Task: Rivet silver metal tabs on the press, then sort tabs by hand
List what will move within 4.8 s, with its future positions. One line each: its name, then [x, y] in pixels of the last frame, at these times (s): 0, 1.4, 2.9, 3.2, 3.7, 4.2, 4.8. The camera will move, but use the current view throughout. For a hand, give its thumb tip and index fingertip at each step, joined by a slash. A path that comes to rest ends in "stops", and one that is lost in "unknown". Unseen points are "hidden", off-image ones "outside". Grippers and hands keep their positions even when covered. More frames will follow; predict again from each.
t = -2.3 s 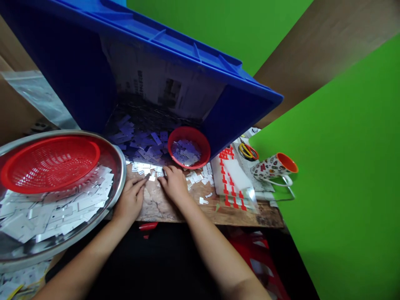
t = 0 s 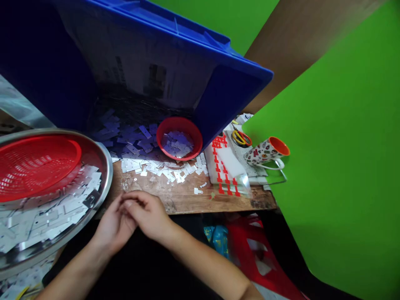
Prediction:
silver metal tab: hidden [135, 210] [137, 210] [135, 209] [121, 205] [114, 216] [123, 209]
silver metal tab: hidden [149, 194] [145, 204] [143, 204] [129, 198] [122, 209] [133, 205]
right hand: [125, 201]/[119, 194] [159, 191]/[157, 191] [163, 196]/[161, 200] [179, 190]/[178, 191] [164, 195]/[163, 192] [156, 192]/[155, 183] [175, 192]/[173, 186]

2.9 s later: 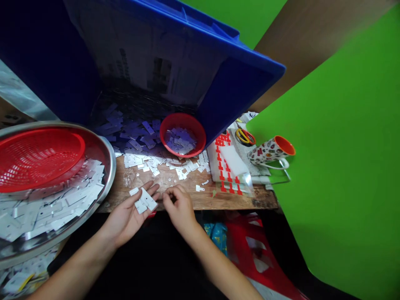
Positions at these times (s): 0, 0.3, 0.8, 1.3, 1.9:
silver metal tab: [141, 206] [138, 205] [125, 200] [118, 210] [127, 204]
silver metal tab: [149, 200] [147, 200] [133, 194] [126, 204] [137, 201]
left hand: [144, 191]/[150, 181] [141, 190]/[149, 181] [126, 186]/[134, 175] [118, 194]/[128, 185] [122, 188]/[137, 182]
right hand: [166, 193]/[165, 197] [182, 188]/[181, 189] [168, 192]/[166, 189] [160, 189]/[158, 180] [178, 189]/[176, 183]

